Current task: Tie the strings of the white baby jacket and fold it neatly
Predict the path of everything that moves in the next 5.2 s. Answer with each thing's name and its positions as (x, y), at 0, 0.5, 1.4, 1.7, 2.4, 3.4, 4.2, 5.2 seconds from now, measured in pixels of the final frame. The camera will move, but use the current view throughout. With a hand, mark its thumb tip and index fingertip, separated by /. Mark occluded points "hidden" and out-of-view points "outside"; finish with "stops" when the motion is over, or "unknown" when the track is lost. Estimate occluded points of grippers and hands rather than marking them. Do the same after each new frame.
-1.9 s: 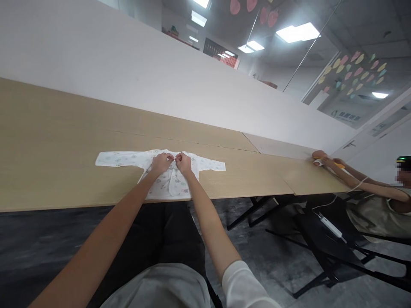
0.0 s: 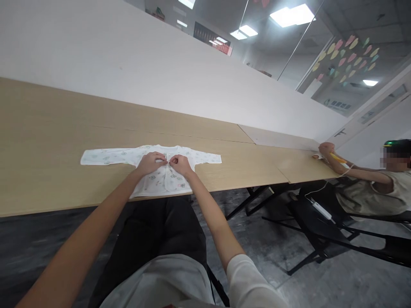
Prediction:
left hand: (167, 161)/(167, 163) (169, 161)/(167, 162) (168, 162)/(168, 163) (168, 169)/(167, 172) (168, 172)/(167, 174) (162, 158)/(165, 159) (169, 154)/(169, 154) (166, 152)/(167, 152)
right hand: (171, 163)/(169, 163) (171, 161)/(169, 161) (176, 160)/(172, 155) (172, 168)/(168, 167) (170, 173)/(169, 173) (175, 157)/(173, 156) (174, 155)/(170, 151) (172, 153)/(169, 150)

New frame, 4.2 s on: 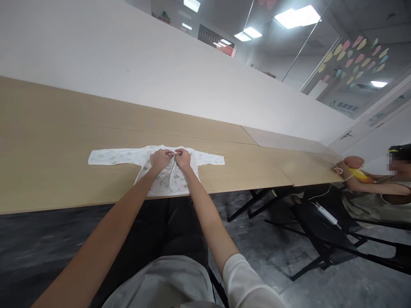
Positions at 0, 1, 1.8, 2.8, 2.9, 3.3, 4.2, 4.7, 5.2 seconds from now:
left hand: (174, 155)/(173, 154) (171, 153)/(171, 153) (171, 154)/(172, 154) (165, 162)/(169, 161) (165, 162)/(171, 161) (173, 161)/(173, 162) stops

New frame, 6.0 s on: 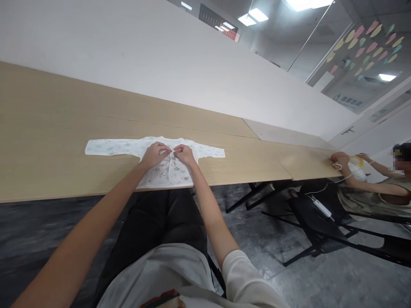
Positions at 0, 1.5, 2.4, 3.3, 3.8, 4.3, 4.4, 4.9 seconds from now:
right hand: (176, 154)/(173, 151) (175, 164)/(173, 166) (175, 165)/(173, 160) (175, 167)/(174, 163) stops

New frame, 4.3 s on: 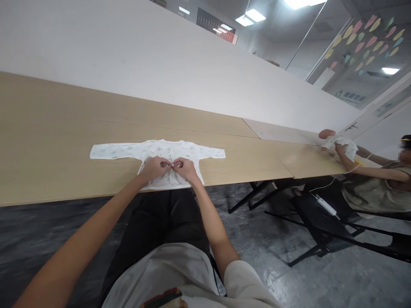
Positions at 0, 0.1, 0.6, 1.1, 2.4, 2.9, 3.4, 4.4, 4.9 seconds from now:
white patterned baby jacket: (170, 166) (170, 166) (170, 166) (169, 166) (169, 166) (167, 166) (166, 148) (167, 158) (168, 159)
left hand: (170, 166)/(170, 167) (170, 166)/(170, 167) (171, 166)/(170, 168) (170, 162)/(172, 159) (169, 160)/(169, 150) (142, 148)/(137, 145) (127, 123)/(124, 125) (93, 170)/(104, 161) (83, 162)/(88, 154)
right hand: (173, 168)/(172, 165) (174, 168)/(172, 165) (176, 169)/(173, 165) (176, 167)/(172, 166) (175, 182)/(170, 174) (192, 149)/(191, 147) unknown

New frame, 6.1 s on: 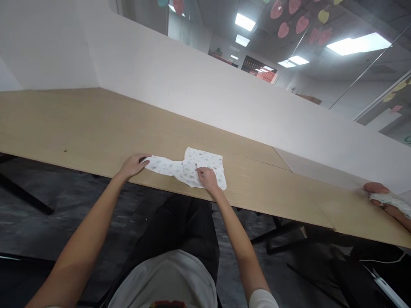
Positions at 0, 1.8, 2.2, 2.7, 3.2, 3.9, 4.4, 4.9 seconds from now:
left hand: (149, 160)/(151, 157) (204, 180)/(210, 170) (190, 178)/(191, 178) (183, 178)/(187, 176) (180, 182)/(183, 178) (180, 177)/(185, 176) (185, 154)/(186, 154) (187, 159)/(184, 154)
right hand: (199, 172)/(195, 172) (210, 169)/(210, 165) (211, 174)/(208, 168) (214, 178)/(211, 177) (225, 188)/(218, 181) (226, 190)/(220, 188) (224, 167)/(221, 164) (222, 168)/(221, 165)

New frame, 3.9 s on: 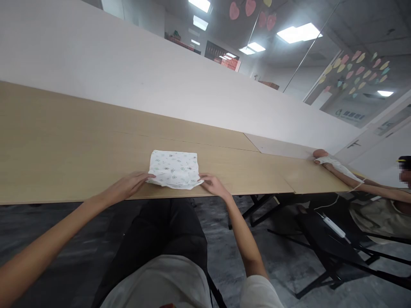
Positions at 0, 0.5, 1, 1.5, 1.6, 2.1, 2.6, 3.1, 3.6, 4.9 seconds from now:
white patterned baby jacket: (174, 169) (173, 169) (171, 169) (171, 166) (171, 167) (172, 169) (172, 169) (172, 169) (170, 170) (184, 134)
left hand: (148, 181)/(155, 179) (151, 154)/(153, 154) (154, 159)/(151, 154) (153, 157)/(152, 152) (154, 158)/(153, 153) (155, 159)/(152, 159) (155, 159)/(154, 161) (156, 160)/(154, 161) (155, 160)/(153, 161) (154, 106)/(149, 103)
right hand: (202, 183)/(196, 182) (198, 160)/(195, 158) (196, 161)/(195, 159) (197, 162)/(196, 159) (197, 163)/(196, 159) (196, 163)/(193, 161) (197, 163)/(193, 161) (195, 162)/(194, 163) (195, 163)/(193, 162) (218, 116)/(217, 121)

